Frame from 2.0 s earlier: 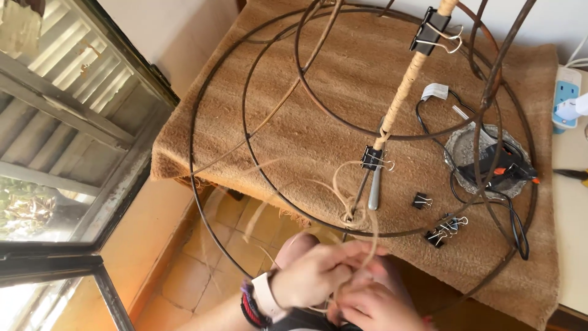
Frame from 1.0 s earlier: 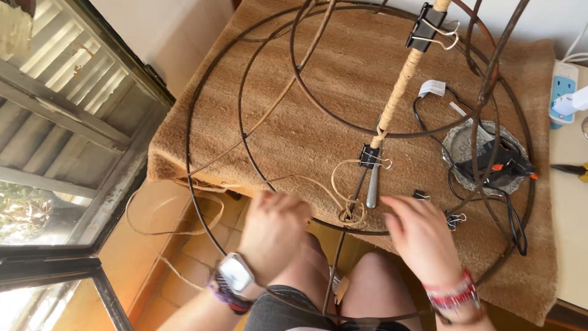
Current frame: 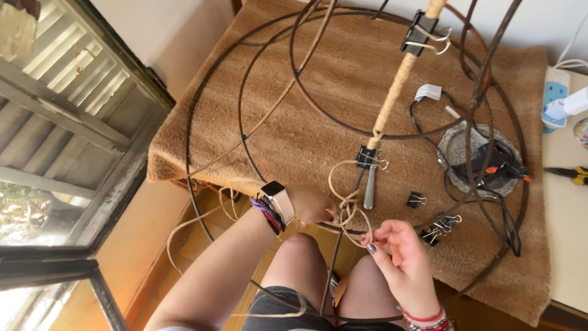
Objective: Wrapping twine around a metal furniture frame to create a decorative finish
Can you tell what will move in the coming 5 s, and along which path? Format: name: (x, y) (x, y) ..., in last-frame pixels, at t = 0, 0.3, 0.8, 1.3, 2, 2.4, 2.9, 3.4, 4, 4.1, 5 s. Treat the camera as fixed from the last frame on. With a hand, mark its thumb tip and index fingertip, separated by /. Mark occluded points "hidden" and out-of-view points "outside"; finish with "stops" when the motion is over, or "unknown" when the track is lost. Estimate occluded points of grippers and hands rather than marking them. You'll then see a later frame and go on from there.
tan twine strand: (347, 210) (347, 209) (341, 216) (335, 213) (332, 209) (336, 215) (333, 218) (330, 225) (323, 219) (323, 216) (336, 224)
left hand: (310, 228)/(322, 219) (353, 181)/(351, 186) (334, 235)/(329, 221) (358, 312)/(340, 307) (335, 273)/(332, 280) (310, 281)/(313, 276) (342, 291)/(336, 298) (275, 245)/(279, 245) (267, 226)/(293, 233) (251, 213)/(251, 217) (280, 216)/(288, 211)
right hand: (372, 246)/(377, 233) (397, 213)/(390, 197) (354, 286)/(339, 279) (385, 260)/(362, 248) (373, 268)/(373, 276) (442, 243)/(430, 243) (357, 281)/(339, 272) (447, 232)/(449, 246) (385, 286)/(372, 284) (391, 257)/(385, 252) (449, 261)/(458, 280)

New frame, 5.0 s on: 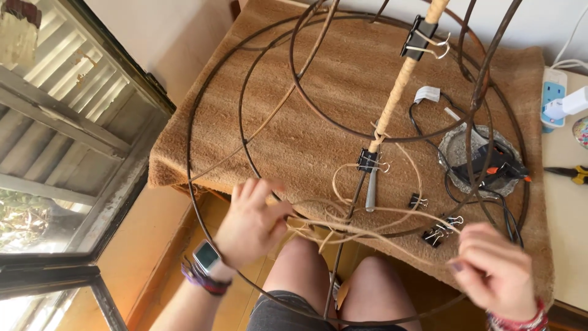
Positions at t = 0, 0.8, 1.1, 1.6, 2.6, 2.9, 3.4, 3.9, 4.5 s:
tan twine strand: (340, 225) (337, 230) (332, 225) (351, 236) (336, 225) (329, 236) (345, 227) (348, 220) (357, 226)
left hand: (284, 218)/(291, 212) (313, 254)/(313, 261) (365, 271)/(379, 247) (340, 293)/(349, 262) (268, 226)/(279, 217) (299, 246)/(290, 227) (345, 260)/(336, 254) (299, 234)/(299, 234) (367, 278)/(367, 285)
right hand: (453, 259)/(462, 279) (427, 270)/(438, 284) (374, 276)/(381, 275) (406, 266)/(408, 270) (414, 271)/(419, 272) (404, 273)/(402, 269) (356, 270)/(361, 248) (421, 255)/(435, 265) (370, 286)/(386, 284)

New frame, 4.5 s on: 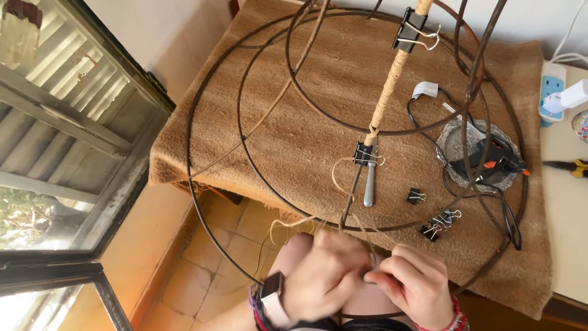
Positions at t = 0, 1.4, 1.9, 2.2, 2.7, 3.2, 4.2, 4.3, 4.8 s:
tan twine strand: (354, 219) (358, 215) (345, 223) (358, 221) (358, 217) (347, 232) (353, 225) (359, 219) (350, 217)
left hand: (363, 269)/(364, 277) (375, 279)/(378, 284) (364, 259)/(375, 280) (347, 283)/(360, 289) (349, 296)/(355, 291) (342, 289)/(347, 286) (358, 320)/(357, 327) (344, 304)/(340, 309) (349, 321)/(341, 328)
right hand: (366, 278)/(383, 276) (413, 263)/(393, 257) (364, 293)/(359, 293) (379, 281)/(381, 298) (397, 271)/(388, 300) (357, 307)/(352, 301) (382, 281)/(356, 263) (391, 268)/(375, 272) (386, 281)/(366, 268)

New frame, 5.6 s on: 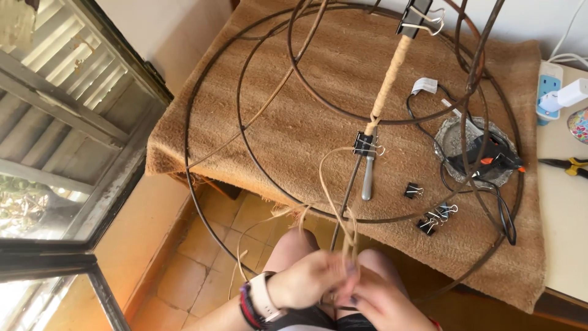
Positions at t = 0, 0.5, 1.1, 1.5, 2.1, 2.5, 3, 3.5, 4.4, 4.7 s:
tan twine strand: (345, 225) (343, 208) (329, 205) (328, 188) (353, 145) (342, 140) (314, 191) (310, 206) (325, 174) (359, 156)
small black binder clip: (364, 144) (364, 144) (364, 144) (364, 144) (426, 128) (431, 116) stops
left hand: (351, 276)/(345, 291) (345, 278)/(355, 282) (325, 273)/(331, 276) (279, 183)/(287, 184) (339, 155)/(343, 166) (326, 128)/(320, 139) (312, 153)/(312, 169) (302, 168)/(315, 132) (346, 218)/(348, 219) (364, 204)/(362, 201)
right hand: (354, 293)/(340, 274) (364, 272)/(351, 253) (393, 254)/(365, 259) (377, 195)/(377, 173) (435, 139)/(430, 142) (388, 142)/(389, 118) (364, 145)/(355, 148) (365, 148)/(355, 150) (367, 149)/(355, 146) (375, 157)/(366, 151)

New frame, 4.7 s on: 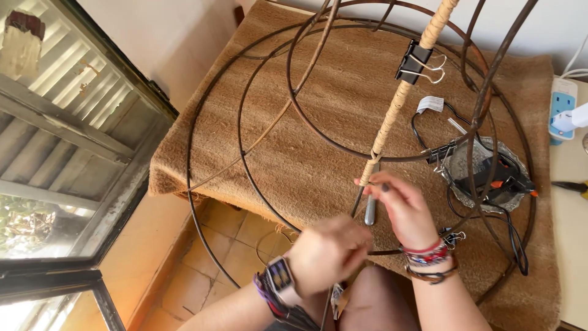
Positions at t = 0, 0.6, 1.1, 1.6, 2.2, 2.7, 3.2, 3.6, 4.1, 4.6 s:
tan twine strand: (362, 191) (360, 234) (366, 224) (347, 230) (365, 220) (354, 194) (345, 214) (359, 213) (360, 245) (348, 186)
left hand: (366, 245)/(364, 242) (367, 185)/(368, 206) (354, 179)/(384, 200) (362, 193)/(362, 211) (360, 192)/(356, 210) (351, 190)/(352, 204) (361, 180)/(361, 180) (348, 182)/(379, 203) (352, 197)/(354, 189) (341, 180)/(347, 182)
right hand: (379, 191)/(369, 185) (381, 173)/(375, 168) (363, 278)/(368, 276) (395, 232)/(387, 240) (435, 241)/(401, 234) (383, 218)/(385, 220) (387, 198)/(378, 190) (366, 286)/(349, 259) (400, 266)/(395, 268) (397, 200)/(386, 182)

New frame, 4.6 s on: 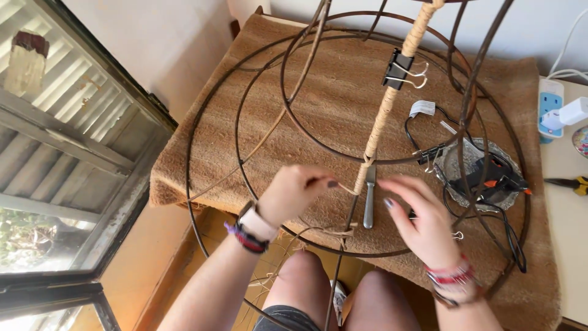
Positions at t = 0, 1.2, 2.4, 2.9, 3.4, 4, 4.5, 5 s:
tan twine strand: (345, 189) (345, 192) (340, 226) (345, 231) (343, 225) stops
small black binder clip: (429, 155) (429, 155) (429, 155) (429, 155) (429, 155) (420, 158) (375, 201) (354, 195)
left hand: (337, 183)/(343, 185) (340, 188)/(346, 192) (339, 191)/(345, 195) (342, 197)/(346, 212) (340, 197)/(347, 203) (342, 193)/(347, 204) (339, 194)/(346, 204) (330, 192)/(334, 203)
right hand: (392, 201)/(380, 184) (376, 200)/(367, 185) (383, 204)/(374, 187) (380, 242)/(365, 237) (420, 181)/(415, 168) (411, 170)/(403, 139) (380, 217)/(378, 200) (359, 210)/(358, 190)

